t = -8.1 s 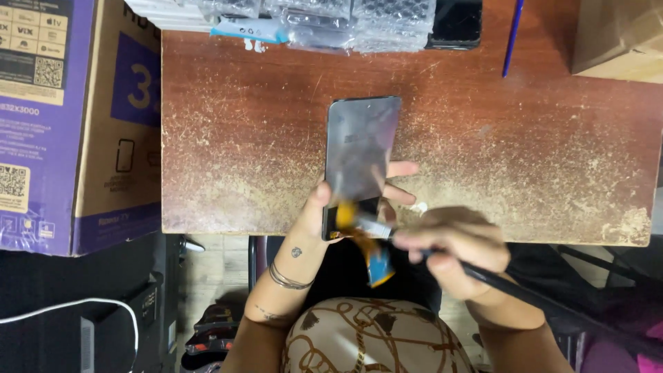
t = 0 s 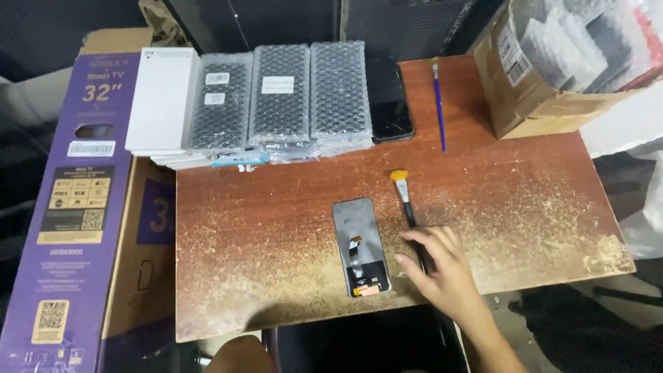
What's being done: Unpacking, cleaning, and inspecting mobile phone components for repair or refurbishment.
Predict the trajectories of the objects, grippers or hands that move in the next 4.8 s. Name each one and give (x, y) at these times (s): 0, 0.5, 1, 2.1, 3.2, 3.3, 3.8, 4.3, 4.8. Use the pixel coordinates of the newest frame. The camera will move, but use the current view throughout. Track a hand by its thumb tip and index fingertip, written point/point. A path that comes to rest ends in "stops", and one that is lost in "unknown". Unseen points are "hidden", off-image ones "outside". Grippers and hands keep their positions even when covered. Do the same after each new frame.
thin phone display panel with flex cable: (362, 248) (362, 248) (362, 248) (358, 242) (356, 239) (356, 238) (356, 239) (354, 236) (354, 241)
black-handled brush with yellow bristles: (423, 257) (423, 257) (420, 253) (443, 272) (434, 288) (437, 283) (446, 257) (457, 281) (464, 273)
right hand: (397, 259)/(402, 237) (403, 245)/(405, 226) (408, 252)/(418, 230) (394, 257)/(386, 259) (375, 253)/(374, 257) (374, 250)/(376, 253) (377, 237)/(377, 244) (408, 264)/(398, 271) (401, 263)/(395, 270)

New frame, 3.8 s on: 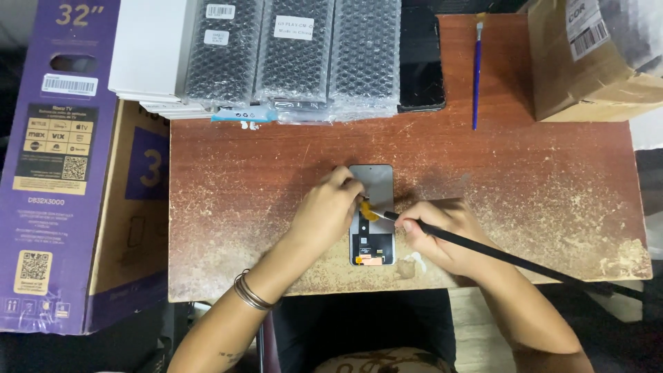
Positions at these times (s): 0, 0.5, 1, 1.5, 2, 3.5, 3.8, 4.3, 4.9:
thin phone display panel with flex cable: (373, 213) (375, 212) (374, 218) (373, 219) (379, 221) (368, 228) (351, 226) (360, 226) (418, 234)
black-handled brush with yellow bristles: (487, 251) (499, 280) (504, 268) (495, 252) (489, 256) (398, 317) (465, 269) (433, 207) (433, 209)
left hand: (353, 203)/(358, 197) (360, 230)/(365, 231) (368, 319)/(370, 318) (372, 305)/(373, 302) (386, 293)/(391, 255) (310, 258)/(312, 225) (298, 258)/(300, 226) (302, 257)/(295, 221) (389, 296)/(367, 243)
right hand: (406, 218)/(403, 225) (442, 253)/(427, 259) (428, 249)/(419, 254) (436, 209)/(431, 203) (456, 238)/(461, 217) (383, 317)/(377, 296) (448, 242)/(443, 235) (434, 220)/(435, 180) (462, 240)/(422, 197)

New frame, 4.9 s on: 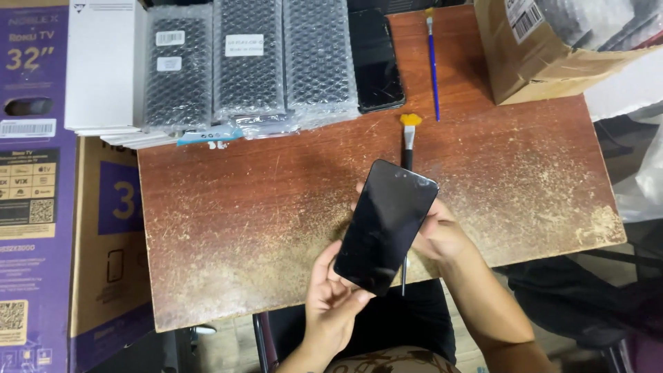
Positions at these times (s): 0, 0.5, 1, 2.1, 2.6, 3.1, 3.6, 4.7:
thin phone display panel with flex cable: (386, 227) (378, 222) (366, 217) (362, 221) (358, 203) (350, 197) (343, 198) (314, 209)
left hand: (366, 292)/(340, 242) (357, 284)/(340, 251) (344, 278)/(328, 247) (342, 258)/(373, 238) (347, 248)/(352, 228) (364, 247)/(344, 216) (343, 245)/(330, 215) (302, 242)/(304, 217)
right hand: (427, 227)/(387, 191) (418, 212)/(390, 200) (409, 197)/(396, 181) (373, 219)/(366, 193) (372, 193)/(368, 176) (383, 188)/(368, 186) (373, 203)/(364, 196) (360, 217)/(350, 192)

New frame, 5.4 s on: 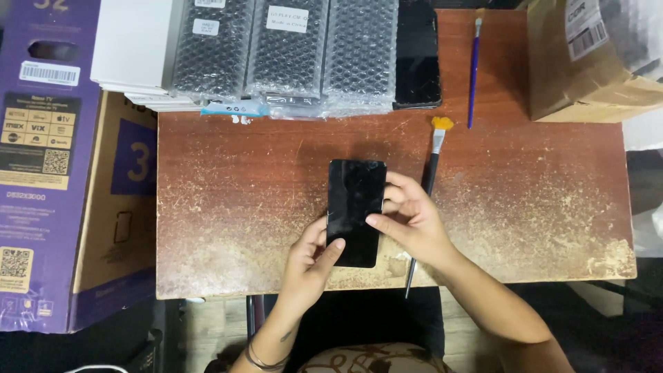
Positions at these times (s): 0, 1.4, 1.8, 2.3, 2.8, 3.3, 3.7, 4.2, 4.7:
thin phone display panel with flex cable: (355, 212) (229, 226) (224, 223) (215, 226) stops
phone screen assembly with black frame and metal back: (417, 55) (417, 55) (417, 55) (421, 54) (390, 190) (350, 236) (348, 238) (340, 244) (324, 238)
left hand: (343, 242)/(342, 214) (252, 262)/(195, 230) (245, 259)/(196, 233) (243, 266)/(194, 244) (329, 279)/(321, 234) (341, 253)/(322, 212) (342, 247)/(339, 239) (334, 229)/(335, 203) (325, 229)/(328, 208)
right hand: (369, 220)/(375, 177) (401, 135)/(439, 97) (395, 108)/(451, 60) (419, 103)/(453, 68) (464, 235)/(405, 185) (424, 268)/(367, 230) (421, 270)/(362, 227) (404, 272)/(357, 237) (411, 230)/(435, 205)

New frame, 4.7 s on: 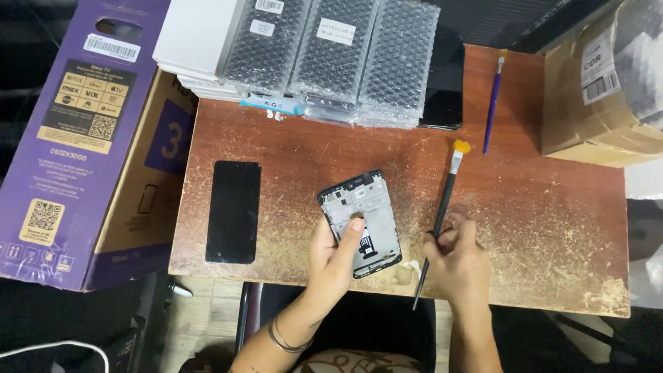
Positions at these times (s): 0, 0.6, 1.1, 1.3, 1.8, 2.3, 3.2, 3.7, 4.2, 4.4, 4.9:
black-handled brush with yellow bristles: (438, 224) (464, 262) (489, 290) (470, 297) (465, 309) (477, 308) (471, 312) (480, 306) (506, 290) (509, 289) (518, 294)
phone screen assembly with black frame and metal back: (360, 224) (361, 216) (359, 215) (364, 212) (373, 210) (370, 209) (369, 209) (376, 211) (382, 207) stops
left hand: (354, 221)/(357, 203) (361, 222)/(362, 213) (358, 217)/(360, 202) (362, 222)/(364, 207) (367, 228)/(366, 202) (368, 225)/(367, 202) (382, 231)/(361, 199) (383, 231)/(368, 201) (383, 226)/(377, 197) (385, 228)/(379, 198) (378, 225)/(374, 200)
right hand: (425, 239)/(450, 219) (528, 350)/(475, 296) (522, 312)/(488, 312) (478, 309)/(448, 291) (483, 330)/(458, 313) (516, 323)/(478, 302) (468, 317)/(456, 299) (490, 306)/(474, 295) (503, 295)/(485, 286) (509, 292)/(490, 280) (532, 293)/(507, 279)

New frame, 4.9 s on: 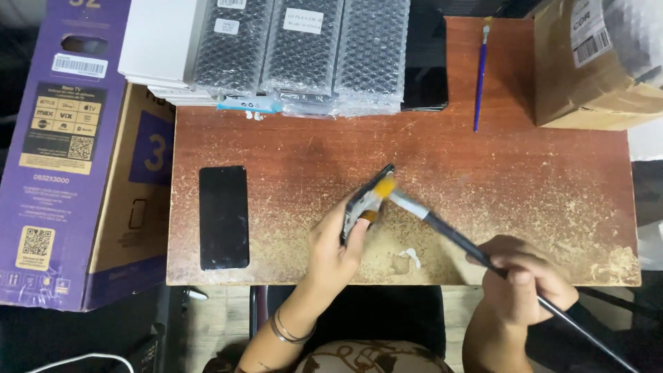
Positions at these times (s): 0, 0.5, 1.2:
black-handled brush with yellow bristles: (510, 280) (415, 200) (412, 199)
phone screen assembly with black frame and metal back: (366, 204) (359, 236) (368, 234)
left hand: (363, 221)/(357, 195) (343, 220)/(353, 201) (356, 217)/(357, 223)
right hand: (524, 278)/(500, 265) (427, 205)/(408, 199) (387, 212)/(382, 213)

